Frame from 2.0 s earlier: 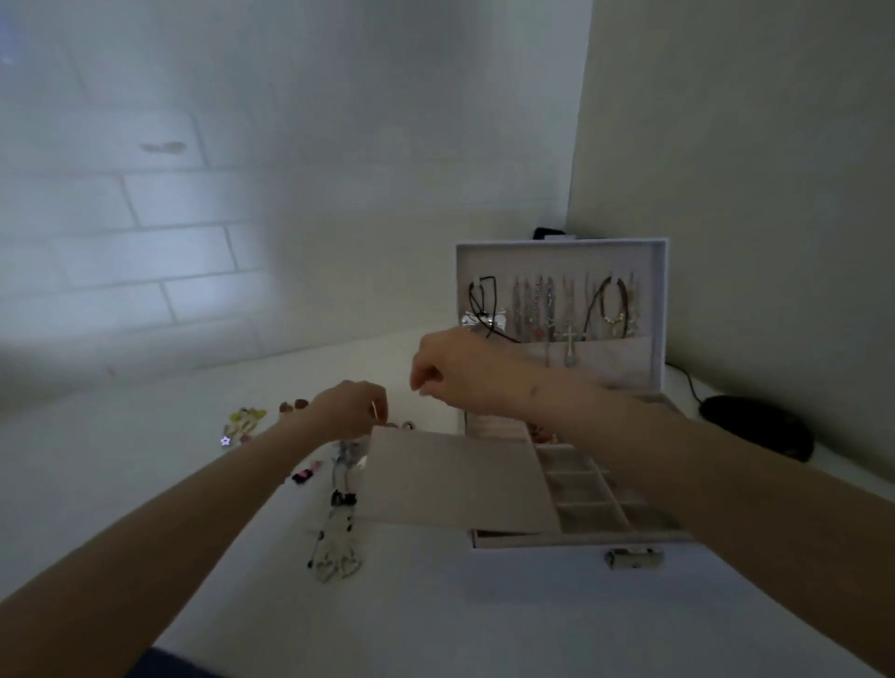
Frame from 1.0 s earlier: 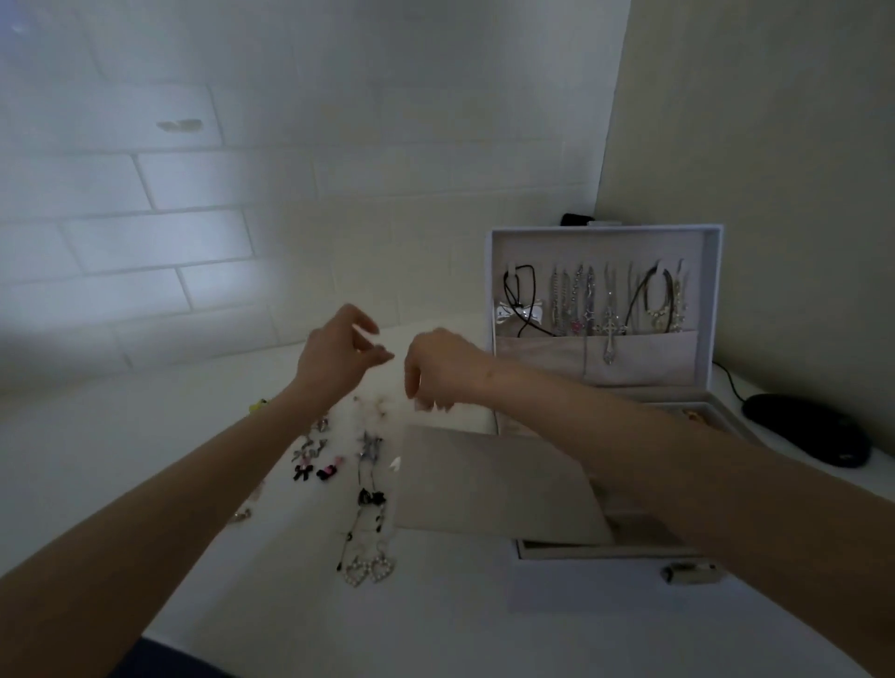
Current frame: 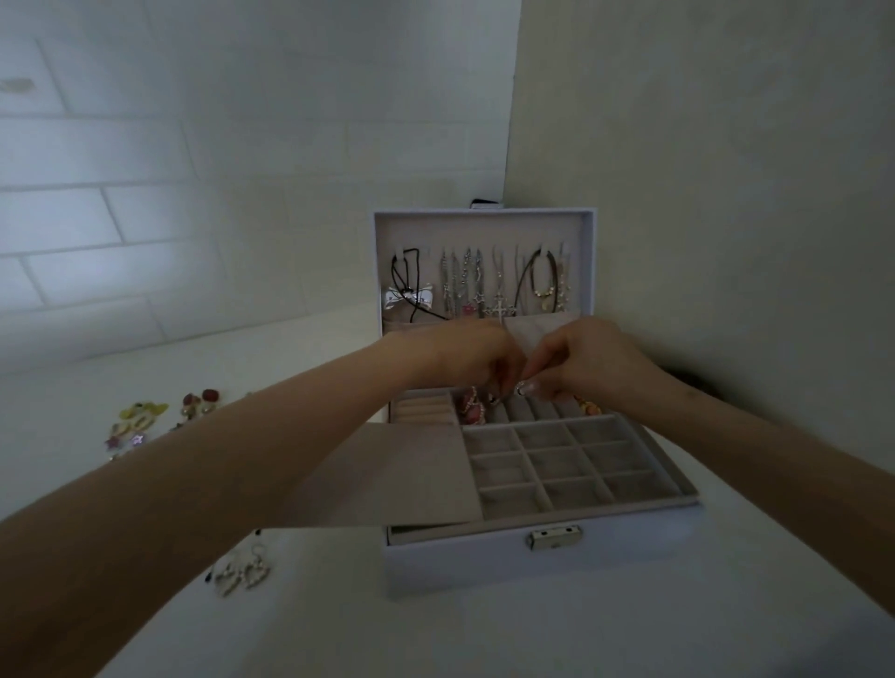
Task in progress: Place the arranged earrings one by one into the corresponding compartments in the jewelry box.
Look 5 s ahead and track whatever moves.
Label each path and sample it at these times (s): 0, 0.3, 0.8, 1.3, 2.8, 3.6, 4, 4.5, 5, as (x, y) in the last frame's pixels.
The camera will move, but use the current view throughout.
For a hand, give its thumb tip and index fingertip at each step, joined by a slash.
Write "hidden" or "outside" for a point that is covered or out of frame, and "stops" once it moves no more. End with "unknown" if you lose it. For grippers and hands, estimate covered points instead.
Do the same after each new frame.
black and silver oval earring: (496, 393) (493, 391) (493, 397) (529, 462) stops
black and silver oval earring: (522, 389) (510, 400) (497, 412) stops
left hand: (489, 378)/(509, 391) (491, 377)/(510, 382) (492, 380)/(506, 375) (495, 345)/(507, 333) (307, 426)/(312, 419) (323, 431)/(326, 431) (320, 440)/(311, 444) (335, 422)/(349, 429) (356, 493)/(376, 491)
right hand: (525, 392)/(523, 385) (511, 398)/(510, 394) (501, 409)/(506, 404) (516, 361)/(517, 371) (342, 430)/(341, 438) (383, 361)/(384, 382) (386, 374)/(358, 400) (388, 395)/(369, 416) (409, 450)/(402, 474)

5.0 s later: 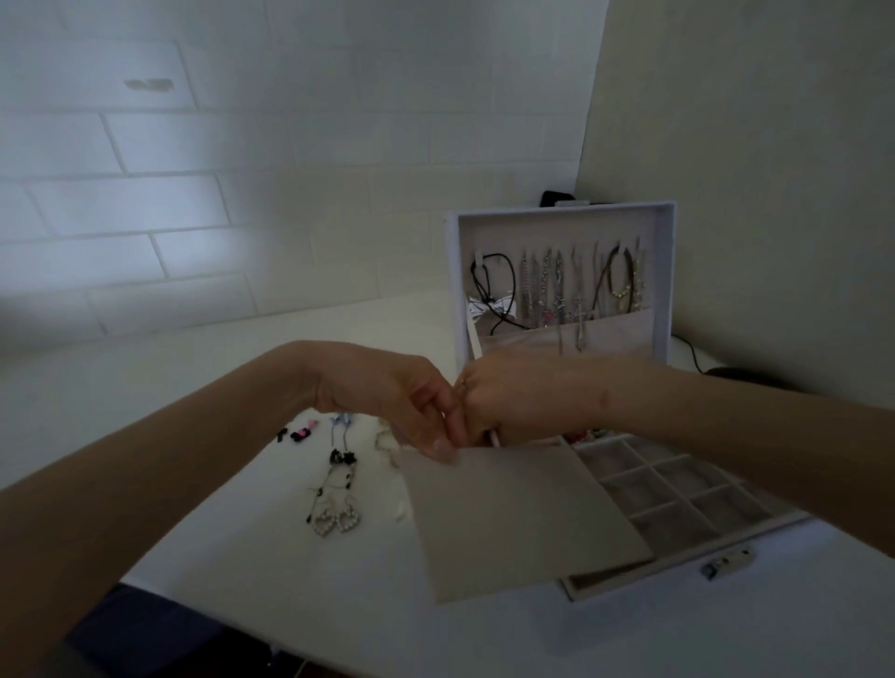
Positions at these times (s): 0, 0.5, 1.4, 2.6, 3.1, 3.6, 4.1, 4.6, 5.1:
white jewelry box: (576, 391) (611, 429) stops
gold twisted earring: hidden hidden hidden (641, 409) (659, 416) (651, 443) (647, 451) stops
left hand: (445, 456)/(462, 458) (413, 415)/(409, 427) (397, 406)/(384, 399) (633, 412)/(633, 395) (650, 430)/(653, 408) (644, 439)/(643, 428) (638, 415)/(637, 415) (573, 366)/(574, 367) (444, 344)/(411, 379)
right hand: (487, 425)/(479, 448) (491, 431)/(442, 474) (413, 389)/(412, 401) (664, 467)/(647, 450) (660, 432)/(676, 397) (653, 452)/(651, 430) (663, 465)/(659, 450) (654, 462)/(642, 456) (508, 399)/(497, 397)

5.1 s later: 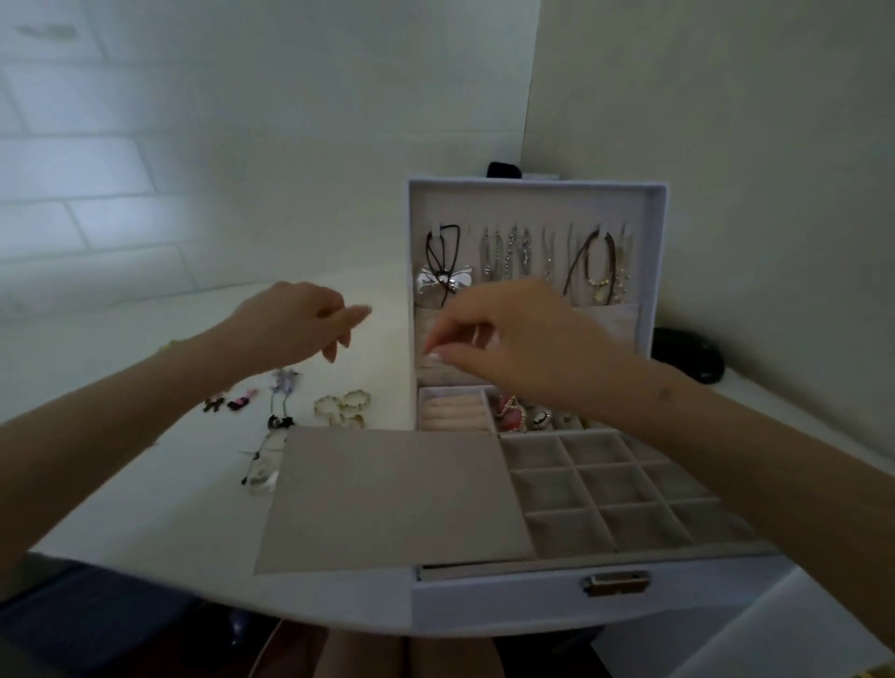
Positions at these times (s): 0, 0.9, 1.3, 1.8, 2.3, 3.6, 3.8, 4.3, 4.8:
beaded gold hoop earring: (327, 405) (325, 401) (314, 354) (392, 336) (564, 369) (571, 385) (574, 386) (576, 381) (582, 378)
beaded gold hoop earring: (355, 400) (357, 397) (335, 361) (447, 332) (596, 362) (597, 386) (590, 390) (584, 376) (602, 378)
left hand: (375, 305)/(345, 342) (329, 386)/(317, 379) (320, 341)/(310, 330) (408, 310)/(406, 309) (564, 358)/(564, 353) (577, 374)/(569, 366) (578, 370)/(571, 365) (576, 371)/(572, 365) (576, 381)/(571, 367)
right hand: (427, 349)/(418, 349) (360, 407)/(359, 381) (329, 321)/(321, 318) (444, 335)/(441, 320) (599, 362)/(597, 352) (603, 385)/(603, 376) (589, 395)/(590, 386) (591, 368)/(578, 362) (606, 381)/(607, 365)

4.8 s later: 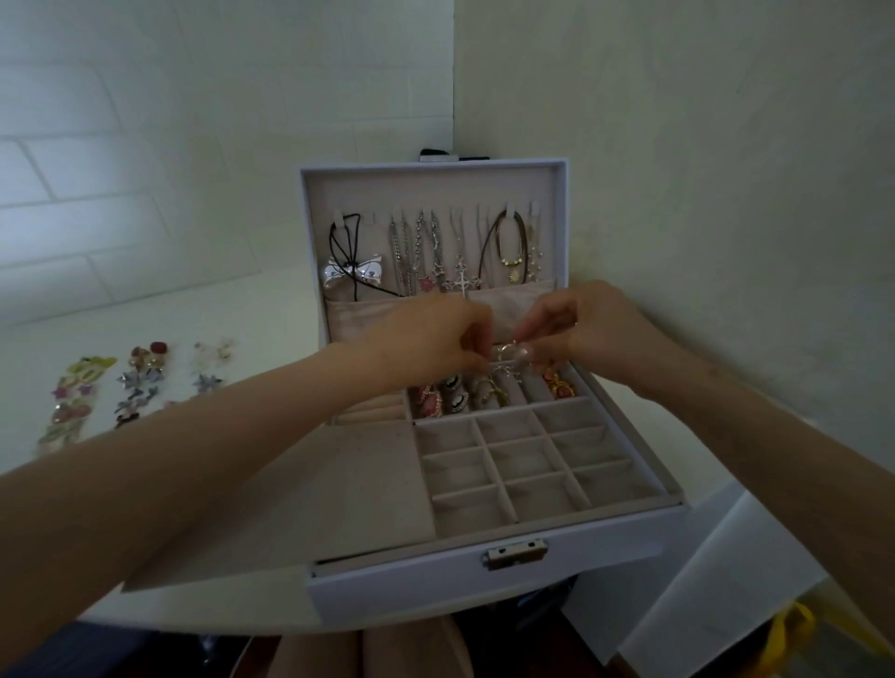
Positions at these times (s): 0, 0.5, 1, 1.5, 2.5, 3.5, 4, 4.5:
beaded gold hoop earring: (495, 358) (493, 377) stops
beaded gold hoop earring: (512, 356) (516, 375) (520, 379) (523, 386) stops
small gold earring: hidden hidden hidden hidden (259, 419) (292, 335) (450, 355) (465, 363)
small gold earring: hidden hidden hidden hidden (284, 424) (407, 328) (545, 349) (540, 364)
left hand: (493, 361)/(487, 348) (487, 368)/(487, 356) (492, 367)/(486, 356) (432, 337)/(430, 337) (265, 422)/(257, 405) (312, 343)/(303, 342) (465, 363)/(452, 359) (480, 372)/(466, 369)
right hand: (519, 359)/(515, 343) (507, 374)/(515, 371) (515, 376)/(511, 374) (462, 333)/(461, 333) (266, 428)/(260, 405) (398, 343)/(388, 330) (546, 360)/(536, 344) (542, 372)/(529, 357)

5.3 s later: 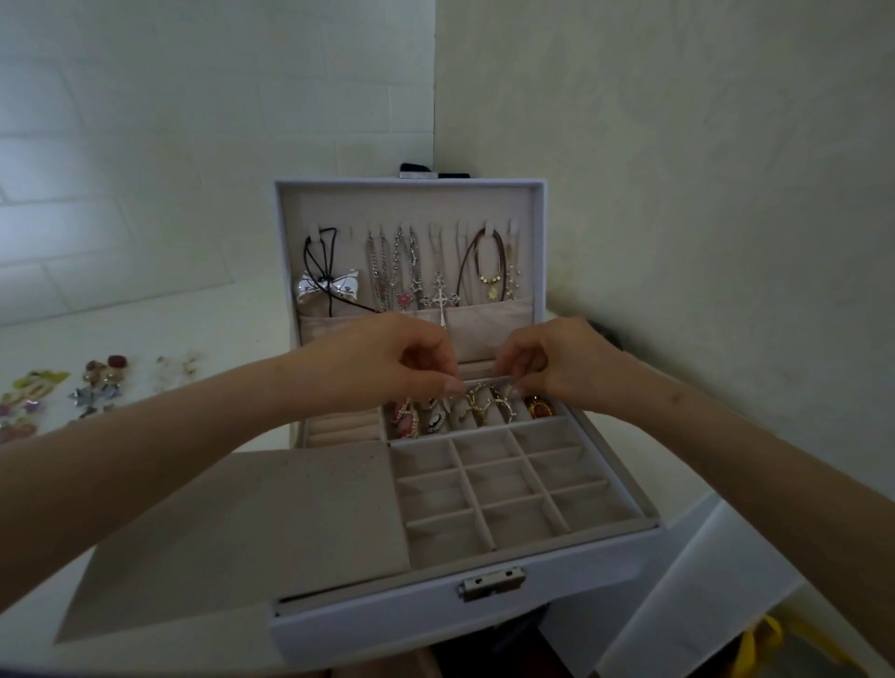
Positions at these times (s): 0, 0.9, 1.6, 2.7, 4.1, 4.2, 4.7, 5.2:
small gold earring: (454, 383) (510, 357) (514, 372) (518, 389) (522, 391) (523, 392) (514, 395) (514, 395)
small gold earring: (503, 380) (522, 363) (530, 382) (528, 394) (529, 399) (529, 400) (526, 407) (527, 411)
left hand: (470, 385)/(463, 386) (512, 359)/(512, 361) (519, 373)/(517, 365) (503, 405)/(504, 392) (491, 400)/(491, 391) (495, 400)/(493, 392) (493, 396)/(488, 387) (494, 391)/(486, 385)
right hand: (509, 399)/(492, 376) (516, 380)/(513, 348) (522, 394)/(524, 377) (525, 398)/(525, 390) (524, 397)/(521, 386) (522, 399)/(521, 389) (519, 410)/(525, 402) (520, 414)/(518, 407)

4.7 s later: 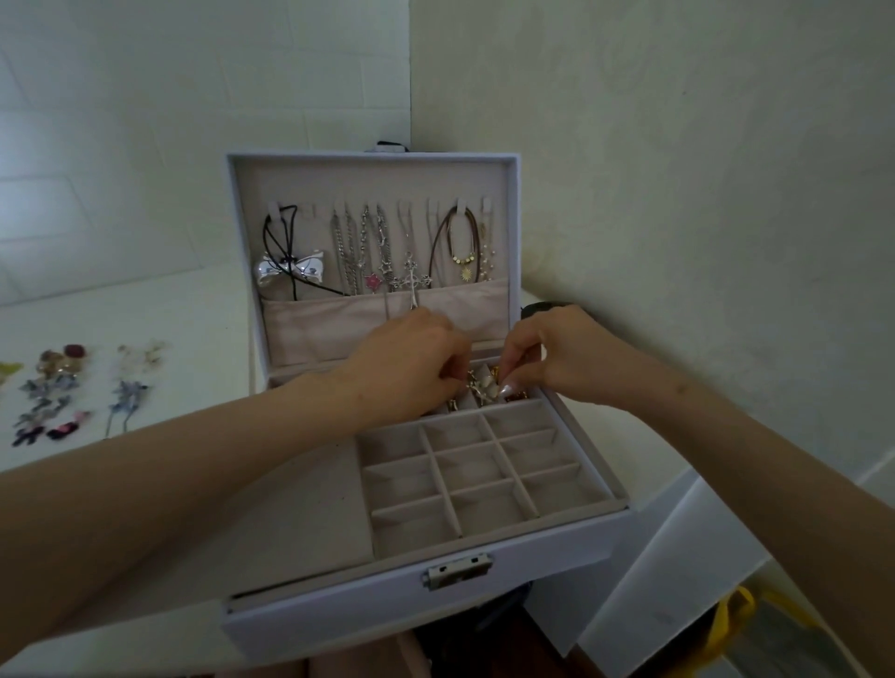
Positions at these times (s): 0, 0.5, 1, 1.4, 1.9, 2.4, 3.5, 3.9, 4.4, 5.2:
white flower earring: (126, 355) (126, 355) (126, 355) (126, 355) hidden hidden (149, 362) (153, 356) (155, 352) (280, 311)
white flower earring: (152, 352) (152, 352) (152, 352) (152, 352) (152, 352) hidden (150, 359) (147, 353) (147, 350) (339, 301)
left hand: (467, 379)/(461, 371) (467, 375)/(460, 369) (470, 373)/(464, 368) (361, 351)/(352, 337) (90, 330)/(80, 327) (134, 340)/(116, 337) (147, 355)/(136, 340) (141, 358)/(139, 332) (134, 349)/(137, 345) (278, 290)/(263, 292)
right hand: (493, 394)/(498, 385) (495, 397)/(492, 390) (496, 396)/(490, 387) (418, 340)/(417, 336) (105, 327)/(100, 317) (149, 343)/(152, 336) (148, 351)/(154, 345) (149, 339)/(154, 335) (154, 336)/(147, 333) (352, 321)/(333, 315)

